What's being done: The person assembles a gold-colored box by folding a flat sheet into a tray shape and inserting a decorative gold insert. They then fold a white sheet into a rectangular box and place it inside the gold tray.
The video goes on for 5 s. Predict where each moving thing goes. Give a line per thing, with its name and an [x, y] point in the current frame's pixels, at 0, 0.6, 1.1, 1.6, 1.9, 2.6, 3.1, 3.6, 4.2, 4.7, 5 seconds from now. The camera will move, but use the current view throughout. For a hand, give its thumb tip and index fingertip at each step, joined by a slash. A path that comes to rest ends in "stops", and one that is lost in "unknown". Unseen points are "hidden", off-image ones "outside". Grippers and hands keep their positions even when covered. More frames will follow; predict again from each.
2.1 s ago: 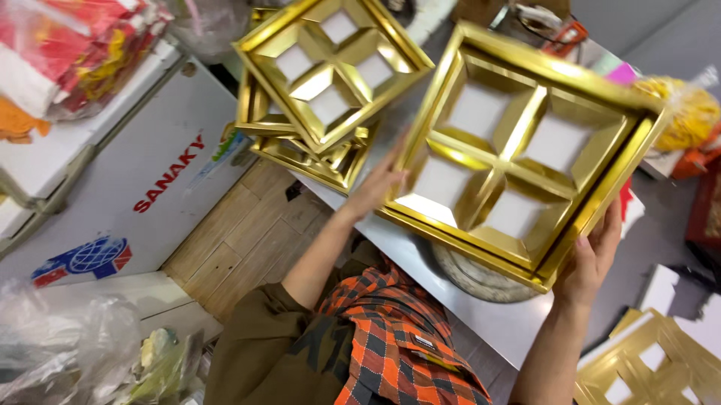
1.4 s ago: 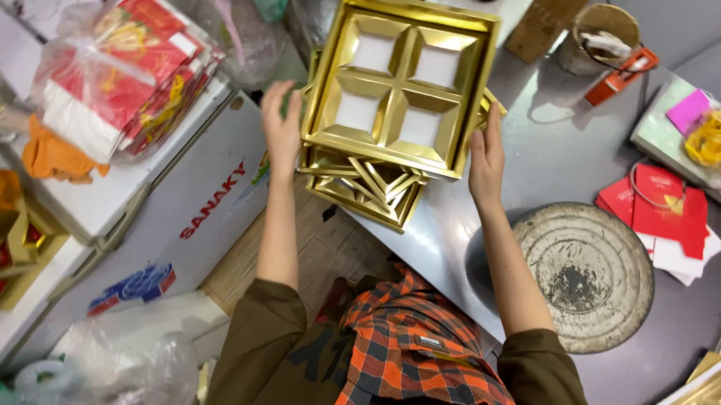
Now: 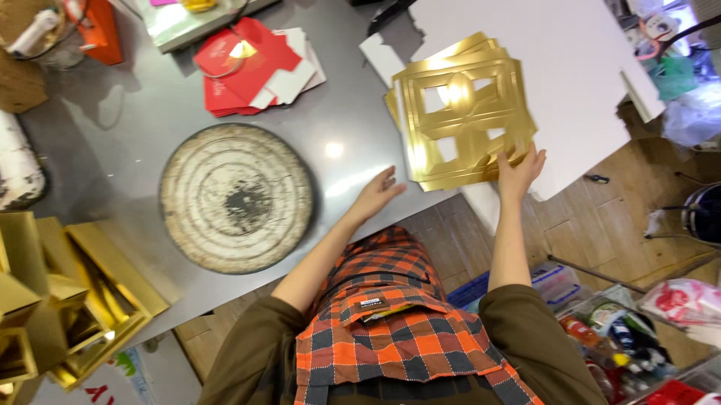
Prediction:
stack of flat gold insert sheets: [464, 115] [446, 146] [526, 132] [526, 132] [526, 132] [526, 132] [526, 132] [526, 132] [526, 132] [526, 132] [533, 124]
white and gold cardboard box sheet: [530, 84] [530, 84] [530, 84] [530, 84] [530, 84] [563, 121] [544, 93] [538, 77] [553, 92] [564, 121] [541, 151]
left hand: [404, 185]/[391, 163] [407, 164]/[403, 148] [466, 174]/[446, 152] [466, 167]/[444, 153] [453, 165]/[433, 153] [446, 158]/[425, 145] [438, 143]/[457, 150] [437, 140]/[458, 151] [447, 149]/[447, 145] [454, 140]/[463, 135] [455, 147]/[458, 139]
right hand: [500, 155]/[533, 143] [508, 165]/[532, 146] [485, 227]/[518, 205] [468, 233]/[486, 213] [469, 227]/[475, 212] [481, 222]/[481, 212] [454, 203]/[475, 176] [451, 187]/[471, 160] [448, 193]/[479, 158] [465, 176]/[471, 159] [481, 168]/[481, 146]

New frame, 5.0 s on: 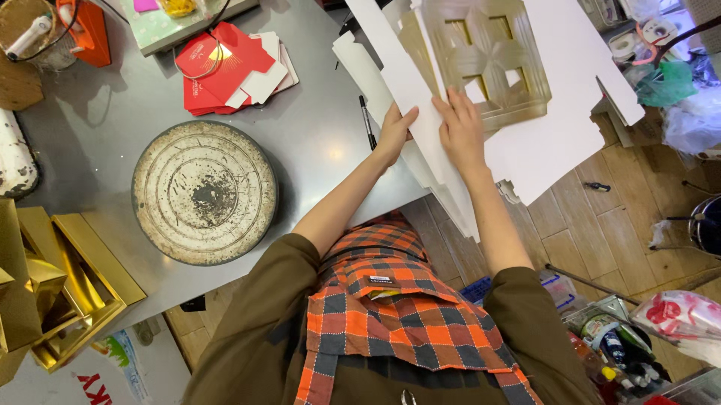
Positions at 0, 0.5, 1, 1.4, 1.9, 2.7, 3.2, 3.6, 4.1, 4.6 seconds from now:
stack of flat gold insert sheets: [482, 58] [487, 58] [473, 78] [357, 133] stops
white and gold cardboard box sheet: [484, 90] [350, 166] [158, 228] [220, 196] [180, 217] [163, 215] [143, 203] [155, 194] [153, 178] [140, 182]
left hand: [415, 109]/[415, 99] [306, 165]/[312, 146] [162, 245]/[158, 220] [269, 254]/[274, 239] [250, 298]/[237, 229] [211, 236]/[226, 237] [198, 211]/[186, 183] [234, 218]/[200, 193] [215, 201]/[185, 177] [224, 220]/[179, 174]
right hand: [447, 121]/[439, 99] [470, 127]/[465, 112] [449, 132]/[450, 112] [292, 286]/[264, 224] [296, 262]/[251, 245] [264, 246]/[241, 240] [235, 241]/[217, 212] [234, 226]/[217, 196] [227, 194]/[221, 155] [235, 216]/[210, 164]

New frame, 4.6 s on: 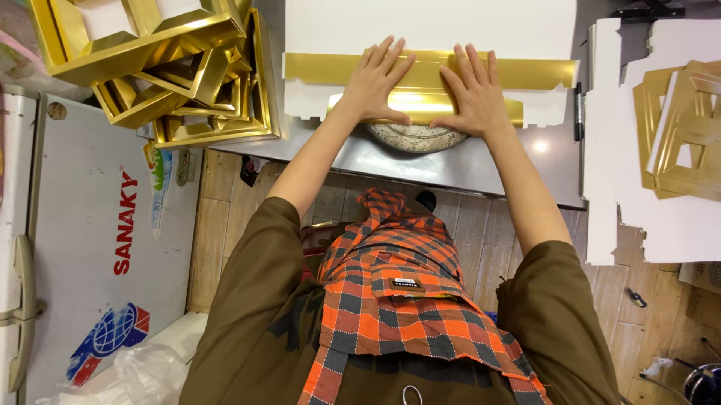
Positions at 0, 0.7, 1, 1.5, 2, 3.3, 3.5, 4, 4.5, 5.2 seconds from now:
white and gold cardboard box sheet: [428, 36] [430, 50] [427, 60] [431, 67] [432, 70] [434, 57] [436, 57] [446, 58] [457, 99] [441, 98]
left hand: [408, 123]/[410, 54] [409, 123]/[405, 103] [393, 112]/[388, 120] [397, 152]/[396, 120] [397, 151]/[395, 137] [395, 126]/[391, 101] [396, 125]/[390, 103] [405, 90]/[403, 56] [420, 81]/[418, 21] [389, 199]/[430, 142]
right hand: [429, 126]/[447, 65] [433, 123]/[444, 103] [447, 123]/[441, 120] [428, 160]/[435, 126] [438, 161]/[447, 124] [443, 128]/[462, 113] [440, 128]/[461, 116] [421, 124]/[434, 87] [379, 108]/[396, 61] [420, 87]/[406, 60]

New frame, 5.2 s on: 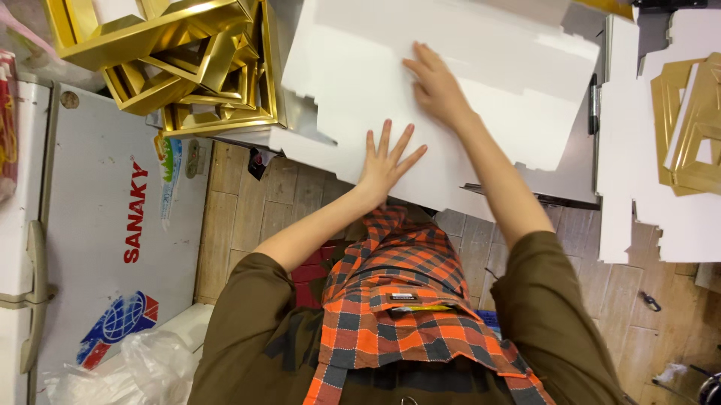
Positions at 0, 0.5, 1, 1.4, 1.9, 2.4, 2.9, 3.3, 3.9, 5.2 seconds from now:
white and gold cardboard box sheet: [439, 96] [441, 86] [444, 61] [439, 57] [435, 49] [436, 53] [441, 64] [437, 63] [440, 68] [435, 55]
left hand: [387, 196]/[428, 140] [405, 175]/[427, 134] [431, 87]/[416, 81] [431, 68]/[420, 47] [430, 94]/[436, 71] [426, 106]/[433, 65] [423, 115]/[430, 80] [399, 111]/[404, 73] [410, 124]/[413, 84] [413, 136]/[413, 90]
right hand: [419, 85]/[405, 58] [466, 162]/[472, 127] [425, 132]/[445, 83] [421, 110]/[439, 69] [426, 108]/[441, 68] [426, 114]/[447, 62] [425, 118]/[445, 70] [434, 123]/[446, 69] [434, 127]/[450, 91] [442, 135]/[464, 86]

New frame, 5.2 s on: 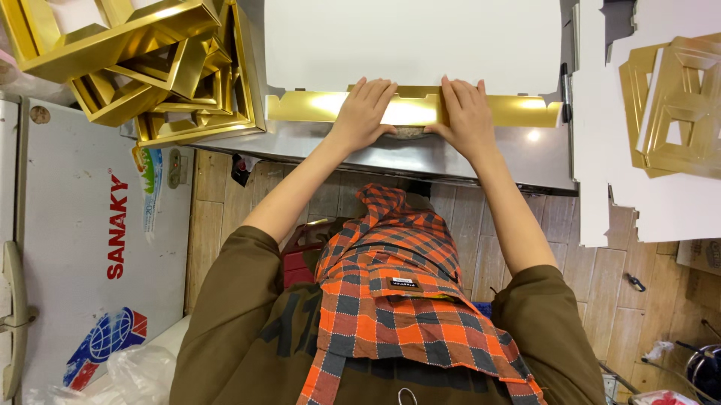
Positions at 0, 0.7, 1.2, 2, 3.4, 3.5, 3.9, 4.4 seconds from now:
white and gold cardboard box sheet: [413, 47] [419, 40] [418, 29] [420, 12] [435, 33] [448, 37] [443, 46] [418, 43]
left hand: [396, 133]/[393, 85] [391, 127]/[389, 100] [393, 129]/[390, 101] [394, 90]/[390, 60] [392, 85]/[396, 81] [354, 83]/[375, 67] [353, 156]/[384, 89] [355, 156]/[397, 91]
right hand: [425, 130]/[445, 78] [422, 128]/[438, 102] [428, 130]/[444, 97] [434, 90]/[445, 66] [473, 92]/[471, 93] [508, 94]/[499, 96] [483, 99]/[479, 92] [493, 110]/[463, 77]

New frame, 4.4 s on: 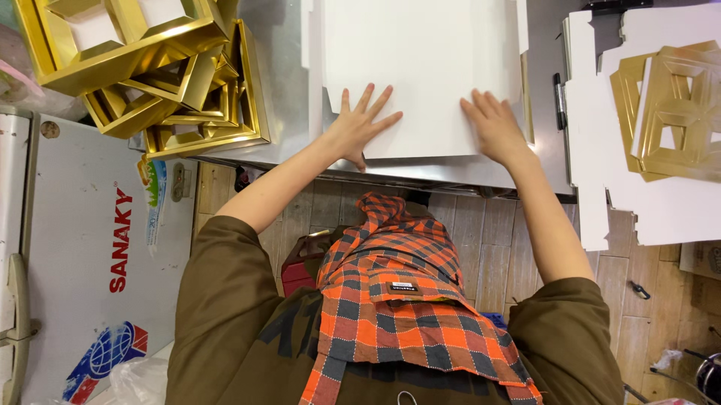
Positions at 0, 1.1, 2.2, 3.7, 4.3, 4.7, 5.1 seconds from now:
white and gold cardboard box sheet: [419, 68] [417, 50] [416, 47] [420, 70] [418, 72] [423, 70] [421, 64]
left hand: [359, 174]/[399, 113] [367, 94]/[344, 37] [392, 127]/[390, 74] [393, 155]/[391, 118] [393, 155]/[392, 129] [396, 148]/[394, 128] [395, 123]/[392, 97]
right hand: [493, 129]/[463, 98] [455, 111]/[491, 62] [414, 131]/[431, 83] [432, 157]/[444, 112] [424, 157]/[436, 136] [436, 148]/[436, 134] [437, 124]/[453, 105]

